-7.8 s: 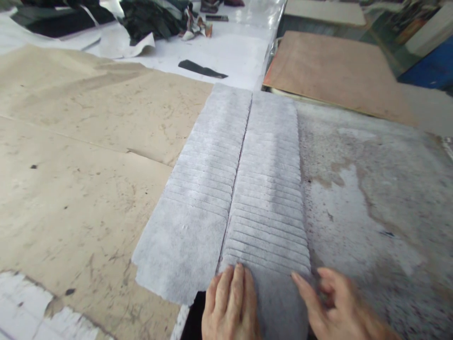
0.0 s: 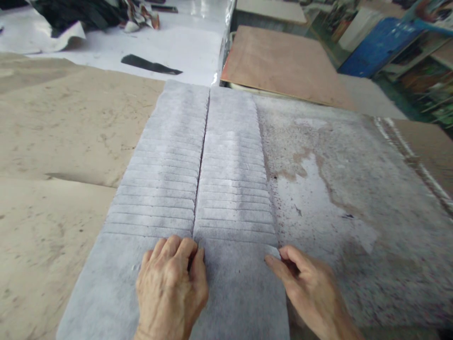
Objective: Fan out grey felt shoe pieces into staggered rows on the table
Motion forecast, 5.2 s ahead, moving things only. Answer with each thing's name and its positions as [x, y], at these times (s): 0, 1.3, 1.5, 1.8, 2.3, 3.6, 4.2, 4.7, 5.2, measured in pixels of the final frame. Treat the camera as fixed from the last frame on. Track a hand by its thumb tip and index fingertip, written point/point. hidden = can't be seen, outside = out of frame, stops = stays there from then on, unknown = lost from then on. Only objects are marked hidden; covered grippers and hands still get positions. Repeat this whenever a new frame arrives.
left hand: [197, 250]/[194, 259] [196, 240]/[195, 254] [193, 241]/[194, 250] [193, 239]/[203, 217] [195, 231]/[194, 244] unknown
right hand: [271, 255]/[282, 269] [270, 245]/[290, 265] [271, 244]/[280, 248] [267, 240]/[266, 220] [270, 236]/[288, 251] [243, 286]/[243, 247] [236, 292]/[235, 255] [247, 278]/[239, 252] [232, 278]/[225, 253]

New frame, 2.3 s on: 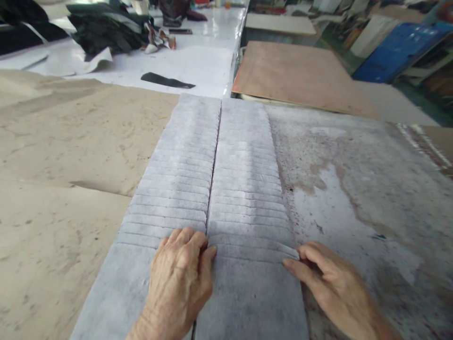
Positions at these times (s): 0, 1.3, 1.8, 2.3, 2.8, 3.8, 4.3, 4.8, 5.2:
right hand: [289, 257]/[309, 275] [259, 313]/[258, 267] [250, 319]/[249, 276] [264, 305]/[254, 272] [245, 302]/[238, 272] [248, 297]/[239, 273] [250, 301]/[243, 269] [244, 282]/[244, 241] [238, 290]/[240, 246]

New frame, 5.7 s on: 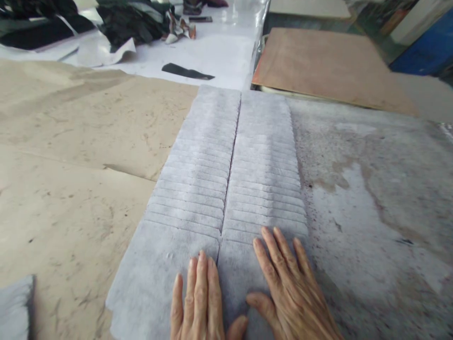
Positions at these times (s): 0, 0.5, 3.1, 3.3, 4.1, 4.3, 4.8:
small stack of grey felt pieces: [14, 310] [14, 310] [14, 310] [14, 310] outside outside outside
left hand: [240, 310]/[214, 265] [242, 306]/[226, 266] outside outside unknown
right hand: [249, 290]/[257, 243] [249, 300]/[249, 255] unknown

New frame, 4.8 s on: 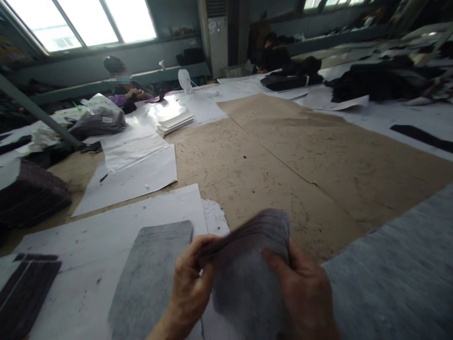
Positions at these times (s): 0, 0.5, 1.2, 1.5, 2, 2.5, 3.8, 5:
small stack of grey felt pieces: [249, 269] [235, 268] stops
left hand: [218, 258]/[221, 244] [222, 255]/[225, 241] [213, 259]/[218, 240] [211, 258]/[216, 240] [224, 274]/[221, 241] [212, 251]/[217, 239] [205, 246]/[210, 236] [208, 238]/[203, 246]
right hand: [267, 251]/[260, 243] [268, 251]/[264, 245] [264, 248]/[260, 251] [268, 258]/[260, 248] [249, 277]/[257, 250] [258, 256]/[259, 242] [265, 253]/[260, 236] [266, 248]/[272, 259]

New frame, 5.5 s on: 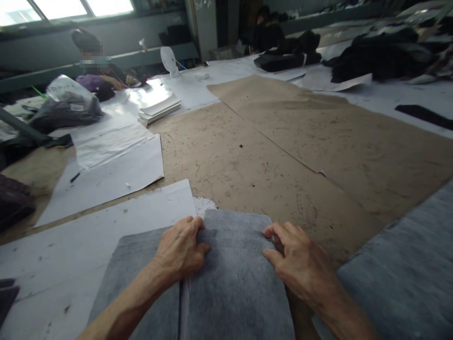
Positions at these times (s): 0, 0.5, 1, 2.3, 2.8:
left hand: [203, 244]/[202, 237] [203, 243]/[193, 252] [203, 242]/[191, 252] [206, 238]/[205, 224] [207, 238]/[208, 219]
right hand: [271, 248]/[268, 238] [273, 249]/[268, 236] [271, 248]/[271, 247] [272, 247]/[273, 242] [268, 251]/[273, 255]

